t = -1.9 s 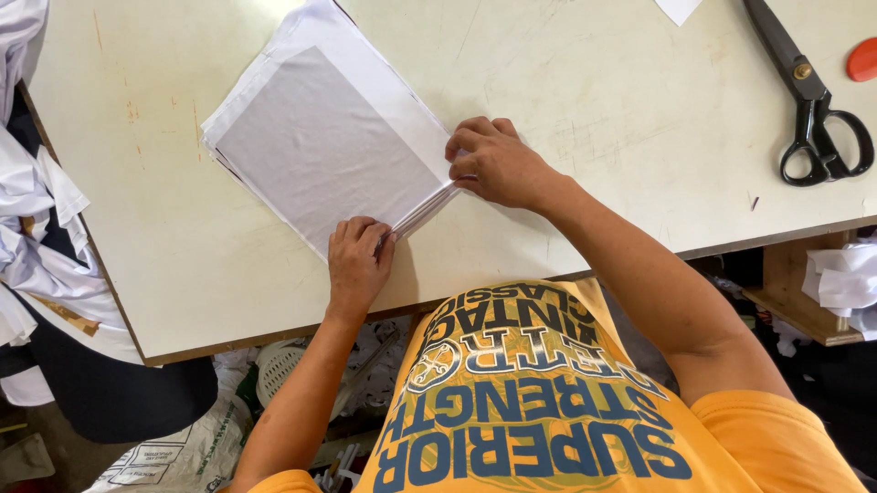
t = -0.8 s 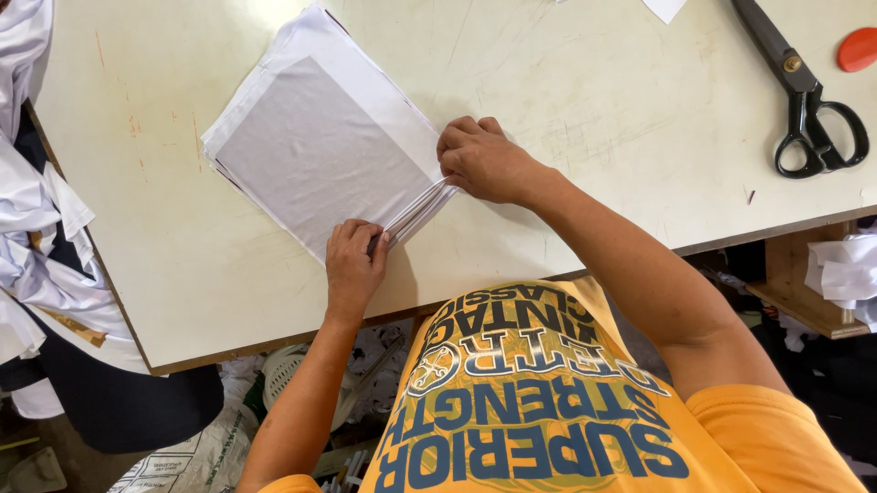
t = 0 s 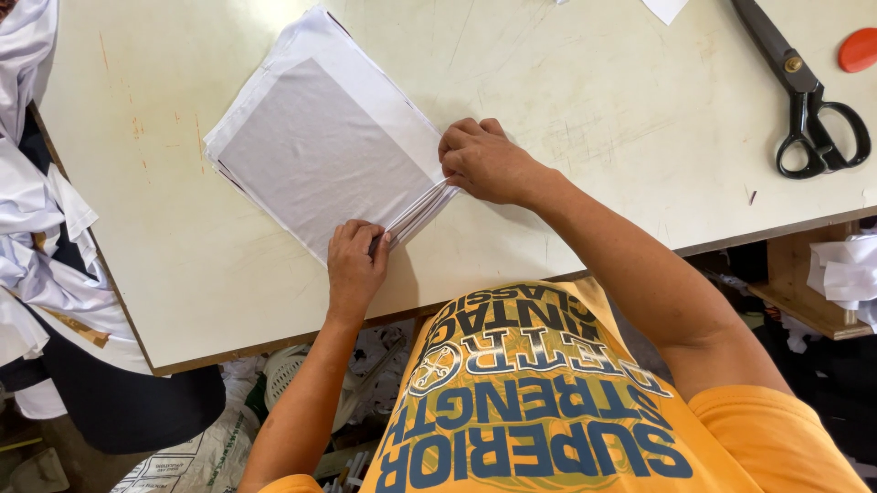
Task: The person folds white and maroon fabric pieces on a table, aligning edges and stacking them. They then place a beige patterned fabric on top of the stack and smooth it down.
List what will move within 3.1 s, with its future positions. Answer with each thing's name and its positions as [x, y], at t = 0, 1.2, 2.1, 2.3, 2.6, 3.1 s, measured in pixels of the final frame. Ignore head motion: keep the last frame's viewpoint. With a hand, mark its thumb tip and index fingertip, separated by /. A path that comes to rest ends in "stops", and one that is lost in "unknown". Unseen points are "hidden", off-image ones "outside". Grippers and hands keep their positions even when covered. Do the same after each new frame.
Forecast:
left hand: [385, 234]/[383, 235] [402, 246]/[393, 228] unknown
right hand: [450, 181]/[451, 180] [468, 191]/[452, 184] outside outside outside outside

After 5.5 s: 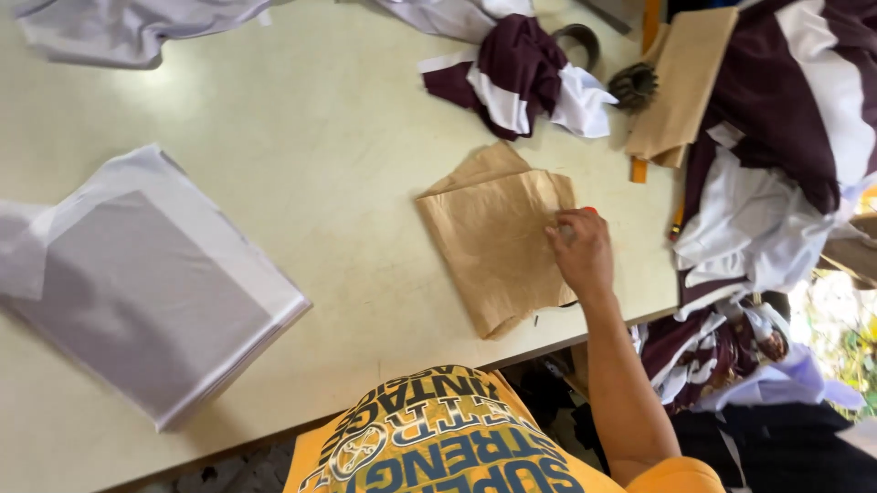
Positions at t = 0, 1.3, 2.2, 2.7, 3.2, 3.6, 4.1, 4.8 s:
small brown paper pattern piece: hidden [528, 260] [506, 224] [500, 224] [506, 225] [474, 265] [446, 307] outside
large wrinkled brown paper pattern piece: [496, 244] [483, 266] [414, 259] [416, 261] [430, 248] stops
right hand: [544, 229]/[562, 218] [435, 344]/[430, 311] [458, 257]/[475, 219] [475, 235]/[483, 235] [563, 215]/[567, 218] [444, 323]/[451, 321] [448, 346]/[443, 331] [388, 360]/[352, 323]

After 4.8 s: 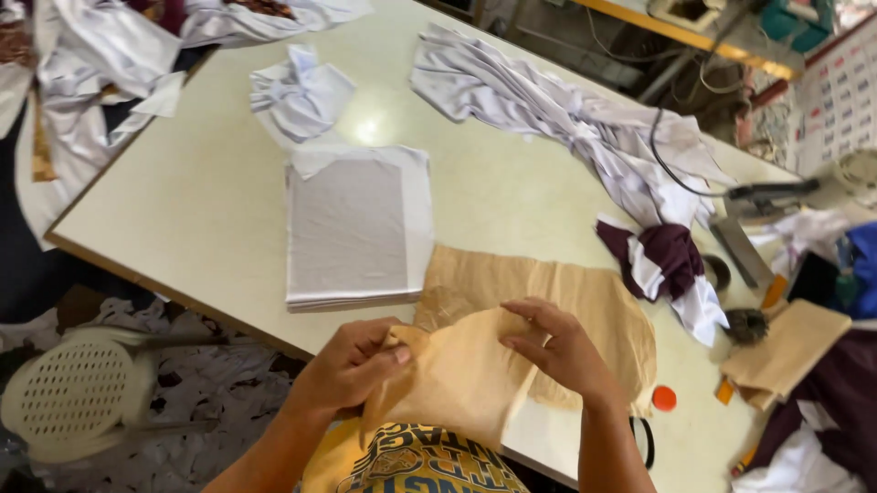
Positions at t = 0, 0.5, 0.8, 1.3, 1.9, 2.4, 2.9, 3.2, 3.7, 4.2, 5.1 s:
small brown paper pattern piece: [452, 377] [278, 314] [171, 286] [135, 210] [134, 207] [115, 237] outside outside outside [112, 182] [314, 270]
left hand: [405, 355]/[388, 372] [227, 267]/[223, 228] [171, 287]/[181, 244] [160, 252]/[163, 249] [156, 244]/[162, 244] [148, 258]/[151, 260] [30, 194]/[46, 199] outside/[2, 183] outside/[5, 176] [72, 184]/[87, 186] [306, 285]/[308, 287]
right hand: [508, 342]/[508, 299] [341, 287]/[342, 258] [203, 251]/[212, 209] [161, 223]/[163, 181] [184, 234]/[167, 175] [149, 242]/[150, 164] [58, 189]/[42, 181] [3, 160]/[10, 159] [75, 159]/[80, 164] [217, 199]/[217, 202] [322, 280]/[321, 276]

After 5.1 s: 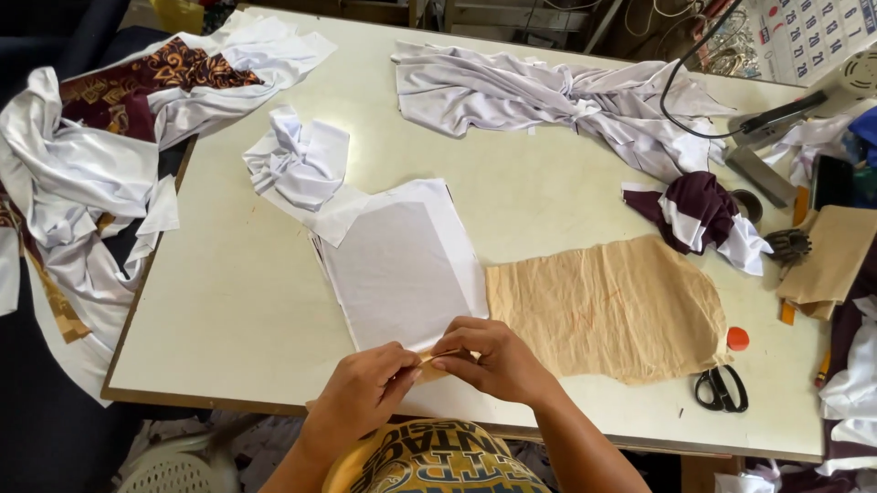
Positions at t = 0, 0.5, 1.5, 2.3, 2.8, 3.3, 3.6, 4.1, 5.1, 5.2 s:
small brown paper pattern piece: [436, 366] [415, 385] [423, 330] [313, 295] [297, 273] [393, 263] [380, 288] [337, 281] [431, 311] [425, 314]
left hand: [417, 373]/[417, 373] [401, 372]/[404, 370] [390, 339]/[387, 344] [254, 291]/[259, 294] [257, 270]/[257, 275] [337, 254]/[342, 260] [317, 281]/[322, 286] [311, 281]/[319, 281] [412, 329]/[410, 286] [402, 321]/[406, 296]
right hand: [435, 365]/[431, 361] [413, 362]/[409, 361] [435, 308]/[433, 307] [449, 274]/[450, 268] [404, 331]/[400, 321] [457, 294]/[413, 305] [437, 305]/[437, 300] [423, 319]/[447, 272] [453, 301]/[432, 296] [453, 299]/[431, 296]

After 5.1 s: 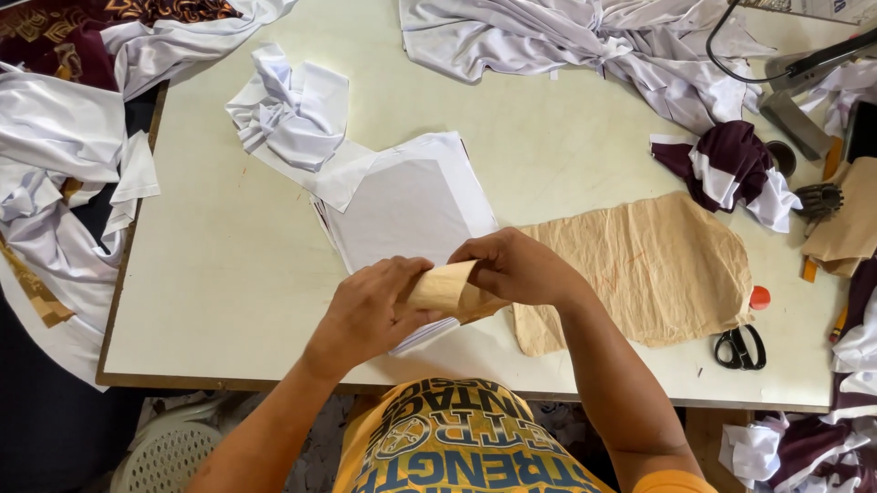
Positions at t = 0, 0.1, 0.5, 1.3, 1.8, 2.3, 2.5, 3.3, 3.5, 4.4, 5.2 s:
small brown paper pattern piece: [452, 290] [445, 293] [411, 271] [381, 270] [383, 276] [406, 255] [416, 243] [435, 259] [421, 201] [446, 243] [456, 254]
left hand: [433, 311]/[428, 263] [418, 301]/[422, 273] [360, 246]/[366, 246] [322, 264]/[325, 259] [317, 271]/[321, 270] [341, 241]/[343, 244] [349, 224]/[352, 227] [403, 197]/[406, 198] [394, 171]/[401, 173] [493, 291]/[485, 288] [414, 213]/[408, 210]
right hand: [477, 278]/[453, 273] [476, 276]/[451, 273] [460, 236]/[456, 221] [437, 275]/[439, 252] [455, 266]/[455, 259] [473, 251]/[475, 246] [479, 248]/[485, 245] [472, 321]/[472, 319] [476, 312]/[473, 305] [525, 284]/[530, 277] [523, 274]/[531, 268]

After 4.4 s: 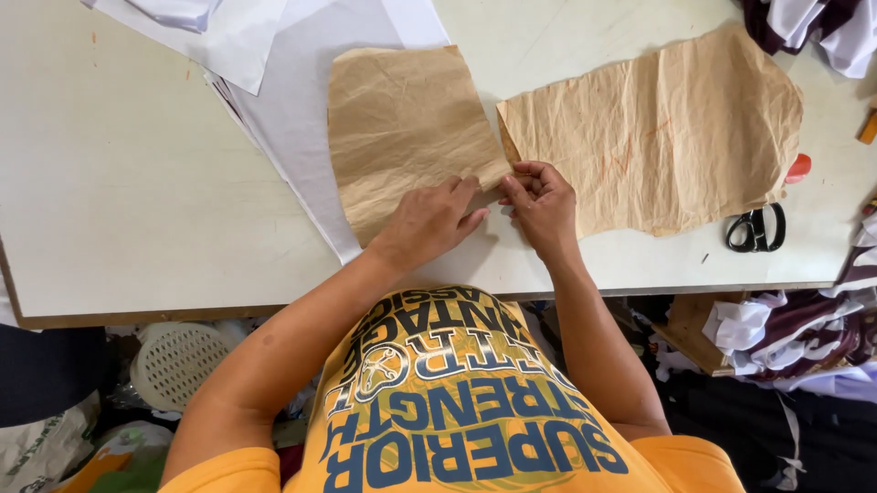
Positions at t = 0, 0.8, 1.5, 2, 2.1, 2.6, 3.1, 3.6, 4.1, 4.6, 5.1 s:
small brown paper pattern piece: [408, 134] [422, 148] [400, 134] [404, 128] [404, 126] [406, 129] [407, 137] [405, 131] [404, 130] [403, 132] [397, 130]
left hand: [471, 196]/[461, 193] [361, 92]/[352, 89] [429, 148]/[420, 114] [462, 192]/[464, 145] [463, 192]/[464, 145] [466, 196]/[470, 151] [445, 154]/[441, 109] [455, 154]/[450, 108] [451, 149]/[447, 109] [450, 151]/[447, 111] [459, 162]/[453, 111]
right hand: [512, 181]/[519, 170] [510, 170]/[521, 159] [500, 171]/[513, 151] [524, 176]/[533, 162] [524, 175]/[532, 162] [517, 174]/[524, 157] [482, 186]/[484, 177] [465, 87]/[464, 79] [440, 54]/[441, 51] [437, 56]/[435, 33] [480, 147]/[475, 90]

